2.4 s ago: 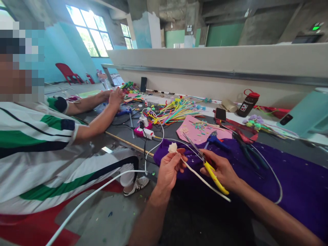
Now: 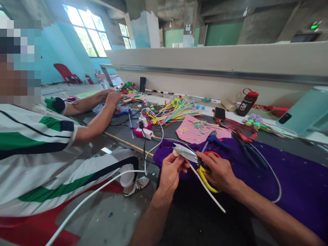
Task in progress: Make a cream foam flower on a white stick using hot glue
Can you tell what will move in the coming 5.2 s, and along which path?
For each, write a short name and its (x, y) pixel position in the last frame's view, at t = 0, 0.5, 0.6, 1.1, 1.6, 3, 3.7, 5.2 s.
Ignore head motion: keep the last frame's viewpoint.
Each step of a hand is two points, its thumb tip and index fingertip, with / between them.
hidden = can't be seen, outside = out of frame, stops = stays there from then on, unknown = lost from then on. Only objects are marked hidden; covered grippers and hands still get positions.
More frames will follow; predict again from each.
yellow and red handled scissors: (199, 163) (199, 161) (199, 161) (199, 162) (199, 162) (199, 162) (206, 161) (198, 165)
left hand: (185, 156)/(185, 156) (185, 156)/(185, 157) (185, 156)/(185, 157) (185, 157)/(185, 157) (185, 157)/(185, 158) (185, 157)/(185, 159) (178, 156)/(179, 155) (180, 157)/(181, 158)

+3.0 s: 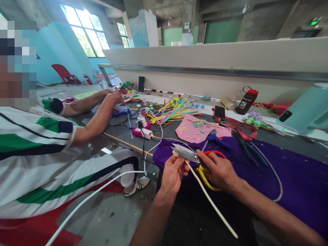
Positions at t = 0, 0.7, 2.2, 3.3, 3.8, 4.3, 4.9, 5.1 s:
left hand: (184, 157)/(184, 159) (177, 156)/(179, 155) (180, 157)/(181, 158) (178, 156)/(181, 155) (179, 156)/(182, 158) (181, 156)/(184, 157) (181, 156)/(183, 157) (177, 156)/(181, 158)

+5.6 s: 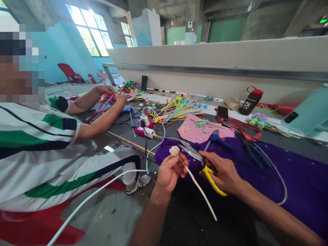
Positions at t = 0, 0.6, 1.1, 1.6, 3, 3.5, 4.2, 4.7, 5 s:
cream flower on white stem: (175, 151) (161, 150) (169, 148) (178, 137) (178, 139) (176, 138) (177, 137) (211, 140) (210, 145)
yellow and red handled scissors: (203, 163) (214, 155) (257, 166) (304, 172) (292, 171) stops
left hand: (179, 157)/(183, 159) (165, 157)/(167, 158) (173, 154)/(175, 155) (181, 144)/(181, 144) (179, 144)/(181, 146) (177, 143)/(179, 144) (180, 142)/(180, 142) (213, 146)/(214, 149) (211, 153)/(210, 156)
right hand: (203, 173)/(200, 154) (213, 162)/(211, 146) (263, 176)/(257, 159) (299, 176)/(307, 165) (197, 157)/(198, 157) (182, 149)/(185, 148) (215, 135)/(213, 135) (246, 135)/(240, 133) (218, 157)/(208, 137)

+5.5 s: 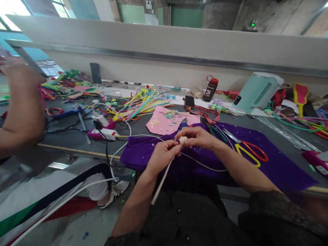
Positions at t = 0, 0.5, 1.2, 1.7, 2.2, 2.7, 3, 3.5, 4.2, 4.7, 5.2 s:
cream flower on white stem: (183, 141) (182, 142) (183, 138) (176, 133) (176, 137) (174, 145) (171, 145) (172, 146) (174, 141) (175, 137) (172, 140)
left hand: (183, 147)/(182, 150) (180, 145)/(180, 149) (183, 147)/(184, 151) (179, 142)/(177, 147) (176, 144)/(172, 133) (179, 152)/(176, 141) (177, 149)/(173, 140) (178, 152)/(175, 139) (178, 151)/(169, 133) (179, 144)/(176, 138) (175, 144)/(171, 134)
right hand: (184, 144)/(177, 139) (184, 148)/(177, 142) (185, 143)/(177, 131) (179, 138)/(180, 142) (180, 143)/(179, 146) (178, 149)/(180, 151) (177, 149)/(175, 149) (178, 148)/(179, 151) (178, 143)/(178, 147) (180, 140)/(182, 145) (178, 142)/(179, 147)

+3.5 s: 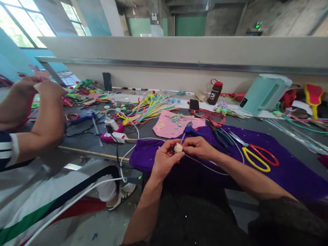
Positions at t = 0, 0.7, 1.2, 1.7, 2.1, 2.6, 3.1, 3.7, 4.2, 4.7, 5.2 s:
cream flower on white stem: (178, 148) (180, 144) (181, 139) (178, 142) (180, 140) (174, 136) (174, 137) (172, 136) (170, 139) (140, 127) (158, 134)
left hand: (184, 154)/(181, 141) (185, 153)/(176, 136) (185, 147)/(182, 141) (181, 146)/(177, 137) (183, 147)/(180, 137) (178, 142)/(179, 140) (179, 143)/(178, 142) (178, 144)/(177, 142) (177, 144)/(176, 143) (147, 132)/(146, 134) (161, 141)/(161, 142)
right hand: (184, 150)/(185, 154) (184, 146)/(184, 149) (186, 142)/(188, 147) (184, 144)/(185, 149) (186, 142)/(187, 148) (184, 141)/(182, 150) (181, 146)/(180, 153) (181, 146)/(180, 153) (180, 149)/(179, 156) (179, 164)/(181, 170) (210, 162)/(212, 165)

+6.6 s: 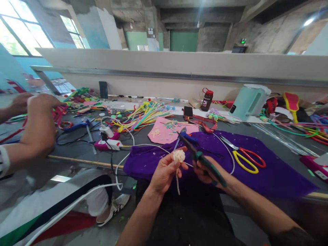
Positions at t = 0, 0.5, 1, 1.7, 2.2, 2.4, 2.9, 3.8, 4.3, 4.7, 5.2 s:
cream flower on white stem: (179, 156) (174, 155) (179, 160) (166, 157) (167, 161) (169, 163) (169, 164) (171, 163) (171, 164) (171, 165) (164, 160)
green-handled long-nose pliers: (199, 157) (183, 167) (185, 169) (204, 173) stops
left hand: (180, 161)/(184, 157) (175, 162)/(179, 162) (179, 166)/(181, 170) (164, 163)/(166, 162) (165, 166)/(167, 166) (166, 167)/(168, 166) (165, 167)/(167, 166) (164, 168)/(167, 165) (164, 167)/(167, 164) (164, 168)/(168, 164) (161, 165)/(162, 164)
right hand: (197, 164)/(197, 168) (192, 168)/(187, 168) (189, 196)/(189, 186) (211, 188)/(212, 186) (212, 191)/(212, 186) (213, 191)/(214, 186) (215, 194)/(216, 190) (215, 194)/(215, 190) (214, 193)/(215, 192) (214, 192)/(216, 192) (213, 190)/(215, 188)

